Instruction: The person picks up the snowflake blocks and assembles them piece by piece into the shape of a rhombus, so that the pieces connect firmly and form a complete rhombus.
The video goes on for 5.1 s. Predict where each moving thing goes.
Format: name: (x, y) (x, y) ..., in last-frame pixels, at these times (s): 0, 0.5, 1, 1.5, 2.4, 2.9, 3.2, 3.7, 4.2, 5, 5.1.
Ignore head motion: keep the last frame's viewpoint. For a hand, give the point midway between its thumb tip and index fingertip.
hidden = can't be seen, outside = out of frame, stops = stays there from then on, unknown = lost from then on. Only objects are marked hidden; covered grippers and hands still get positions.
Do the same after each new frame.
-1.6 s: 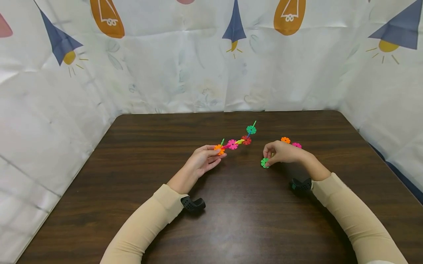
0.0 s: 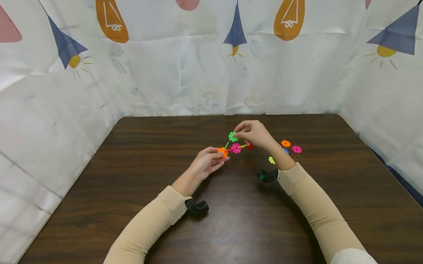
multicolored snowflake block assembly: (237, 148) (237, 149) (238, 149) (235, 152) (235, 149) (236, 149) (234, 149) (234, 146) (229, 146) (225, 146) (224, 146)
green snowflake block: (233, 136) (231, 139) (230, 139) (228, 141) (226, 144) (227, 144) (226, 144) (224, 142) (218, 141) (215, 140) (214, 140)
left hand: (216, 152) (217, 152) (219, 152) (221, 152) (222, 151) (223, 151) (223, 149) (221, 148) (214, 145) (210, 142) (209, 142)
right hand: (228, 135) (225, 137) (225, 138) (222, 139) (220, 140) (222, 141) (221, 141) (222, 135) (243, 129) (276, 133) (277, 136)

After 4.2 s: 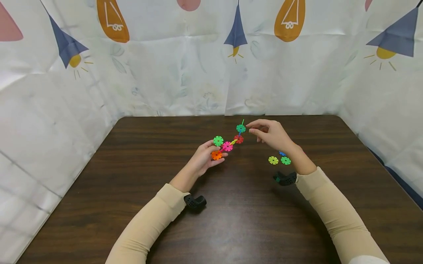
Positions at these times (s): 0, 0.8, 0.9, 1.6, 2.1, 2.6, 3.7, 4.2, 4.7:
orange snowflake block: (286, 144) (286, 144) (286, 144) (285, 143) (286, 142) (286, 138) (263, 127) (243, 128) (231, 132)
right hand: (243, 129) (276, 133) (277, 136) (281, 145) (282, 143) (280, 139) (259, 125) (238, 126) (226, 130)

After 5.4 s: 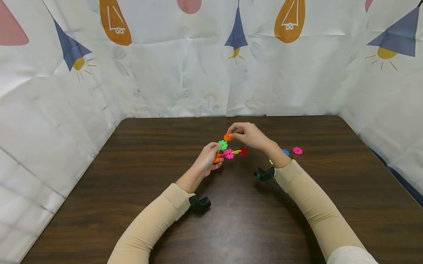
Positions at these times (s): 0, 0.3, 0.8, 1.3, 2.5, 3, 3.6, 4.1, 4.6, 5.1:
orange snowflake block: (228, 136) (228, 138) (229, 141) (230, 144) (225, 140) (221, 139) (218, 140) stops
yellow snowflake block: (271, 162) (271, 162) (271, 162) (271, 162) (271, 162) (271, 162) (273, 160) (272, 160) (273, 161) (268, 152)
right hand: (222, 137) (223, 138) (224, 141) (226, 146) (238, 139) (258, 149) (269, 161) (268, 162) (270, 162) (264, 151)

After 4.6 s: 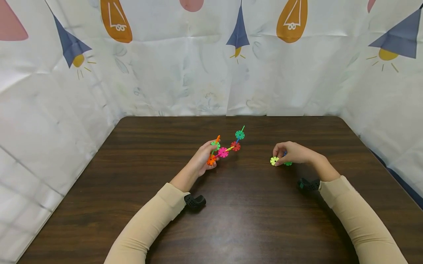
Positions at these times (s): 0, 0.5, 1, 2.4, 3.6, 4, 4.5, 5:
green snowflake block: (215, 146) (216, 147) (219, 147) (222, 148) (226, 147) (227, 147) (225, 150) (225, 145)
orange snowflake block: (218, 139) (218, 138) (221, 138) (224, 140) (229, 138) (231, 140) (229, 142) (229, 139)
yellow snowflake block: (274, 161) (269, 152) (254, 137) (227, 132) (232, 132) stops
left hand: (212, 144) (212, 141) (215, 141) (217, 142) (222, 138) stops
right hand: (270, 162) (265, 151) (249, 136) (221, 129) (227, 129) stops

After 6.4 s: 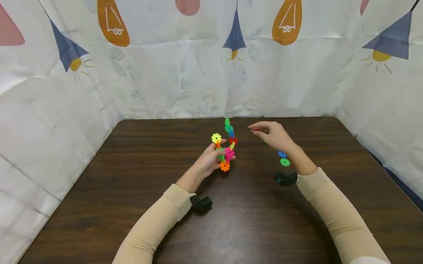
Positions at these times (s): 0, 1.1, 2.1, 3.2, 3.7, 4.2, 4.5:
multicolored snowflake block assembly: (229, 153) (223, 153) (226, 157) (230, 165) (230, 167) (228, 170) (228, 170)
green snowflake block: (221, 155) (214, 153) (217, 154) (222, 160) stops
orange snowflake block: (218, 145) (211, 145) (217, 147) (223, 153) (225, 154) stops
yellow snowflake block: (216, 138) (209, 137) (218, 140) (226, 146) (228, 148) (230, 151) (231, 152)
blue snowflake block: (282, 155) (281, 153) (274, 142) (236, 137) (234, 139) (235, 142) (235, 144)
left hand: (220, 146) (211, 145) (215, 143) (222, 149) (224, 151) (225, 154) (225, 154)
right hand: (246, 131) (276, 154) (270, 140) (232, 135) (229, 138) (230, 141) (231, 143)

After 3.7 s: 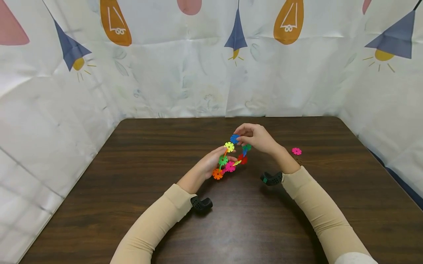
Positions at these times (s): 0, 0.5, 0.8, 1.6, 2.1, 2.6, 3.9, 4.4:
blue snowflake block: (235, 139) (236, 141) (236, 143) (236, 144) (237, 144) (234, 143) (229, 145) (228, 144)
right hand: (230, 138) (231, 140) (232, 142) (232, 143) (233, 143) (231, 145) (233, 141) (266, 145)

